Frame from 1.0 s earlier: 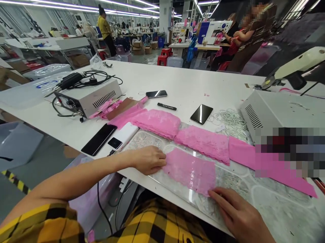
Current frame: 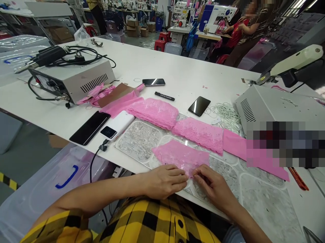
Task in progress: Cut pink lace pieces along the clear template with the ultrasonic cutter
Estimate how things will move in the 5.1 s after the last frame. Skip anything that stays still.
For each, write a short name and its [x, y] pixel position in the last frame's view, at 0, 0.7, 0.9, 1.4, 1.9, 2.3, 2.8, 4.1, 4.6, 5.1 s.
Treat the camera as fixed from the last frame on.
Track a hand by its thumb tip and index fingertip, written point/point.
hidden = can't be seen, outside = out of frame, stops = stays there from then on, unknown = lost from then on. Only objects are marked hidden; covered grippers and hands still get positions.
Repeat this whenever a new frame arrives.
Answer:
pink lace piece: hidden hidden hidden hidden hidden hidden hidden [199, 129] [202, 130] [255, 151]
left hand: [180, 189]/[187, 185] [181, 189]/[187, 187] [181, 189]/[185, 188] [159, 171]/[168, 167] [156, 173]/[166, 168] [156, 171]/[162, 166] [135, 158]/[140, 163] [173, 140]/[177, 139] [192, 143]/[185, 140] [231, 156]/[226, 154]
right hand: [195, 174]/[193, 179] [194, 175]/[195, 183] [197, 178]/[201, 186] [180, 171]/[180, 176] [168, 164]/[167, 168] [167, 178]/[172, 182] [175, 167]/[176, 172] [183, 129]/[185, 135] [218, 117]/[214, 121] [315, 170]/[298, 169]

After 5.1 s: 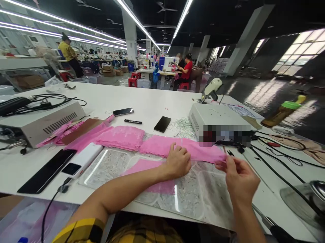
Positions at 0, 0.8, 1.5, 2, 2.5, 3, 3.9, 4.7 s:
pink lace piece: [202, 153] [218, 186] [210, 187] [210, 200] stops
plain pink fabric piece: hidden hidden [210, 152] [207, 151] [201, 150] [209, 183] stops
plain pink fabric piece: hidden hidden hidden hidden [201, 152] [208, 186] stops
left hand: [189, 161]/[186, 161] [192, 193]/[195, 187] [192, 155]/[190, 157] [194, 154]/[193, 150] [196, 151]/[195, 148] [190, 188]/[189, 192] [196, 200]/[193, 197] [193, 193]/[194, 199]
right hand: [225, 155]/[224, 158] [237, 196]/[237, 193] [227, 186]/[224, 189] [220, 162]/[217, 162] [209, 157]/[208, 156] [229, 202]/[219, 195] [230, 206]/[224, 204] [230, 204]/[225, 203]

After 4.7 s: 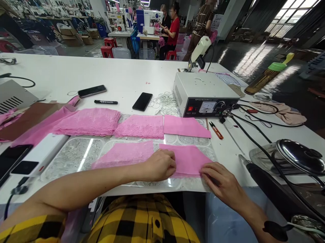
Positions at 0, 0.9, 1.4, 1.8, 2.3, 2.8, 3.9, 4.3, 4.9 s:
plain pink fabric piece: [187, 159] [180, 157] [118, 153] [134, 160] [134, 161] [126, 162] [131, 160] [133, 161] [134, 160]
left hand: [171, 168]/[172, 174] [172, 167]/[173, 172] [123, 138]/[128, 152] [120, 155]/[121, 159] [112, 158]/[114, 164] [101, 160]/[113, 152] [110, 176]/[122, 164] [113, 176]/[126, 165] [112, 174]/[127, 163]
right hand: [204, 173]/[199, 173] [195, 158]/[190, 156] [121, 162]/[115, 167] [155, 150]/[154, 150] [154, 146]/[154, 149] [147, 158]/[144, 160] [150, 169]/[147, 169] [152, 170]/[148, 172] [160, 150]/[155, 147]

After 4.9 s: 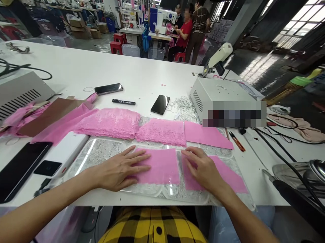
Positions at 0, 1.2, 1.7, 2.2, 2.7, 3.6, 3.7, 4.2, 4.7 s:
black handheld ultrasonic cutter: [295, 199] [295, 199] [295, 199] [295, 199] [319, 212] outside outside outside outside
left hand: [136, 180]/[151, 169] [192, 179]/[203, 169] [213, 186]/[226, 179] [213, 185]/[225, 177] [221, 188]/[231, 181] stops
right hand: [187, 158]/[181, 154] [258, 196]/[245, 179] [255, 194]/[247, 185] [252, 194]/[243, 185] unknown

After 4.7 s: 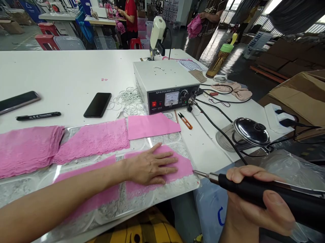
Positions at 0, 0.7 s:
black handheld ultrasonic cutter: [259, 192] [258, 184]

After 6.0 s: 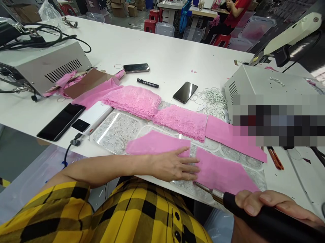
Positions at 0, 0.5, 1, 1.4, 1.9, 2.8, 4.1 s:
black handheld ultrasonic cutter: hidden [266, 222] [266, 218] [260, 212] [255, 207] [255, 205] [252, 204]
left hand: [183, 176]/[194, 182] [183, 177]/[195, 183] [169, 174]/[181, 168] [170, 178]/[182, 170] [170, 178]/[181, 170] [170, 178]/[184, 171] [171, 179]/[184, 169]

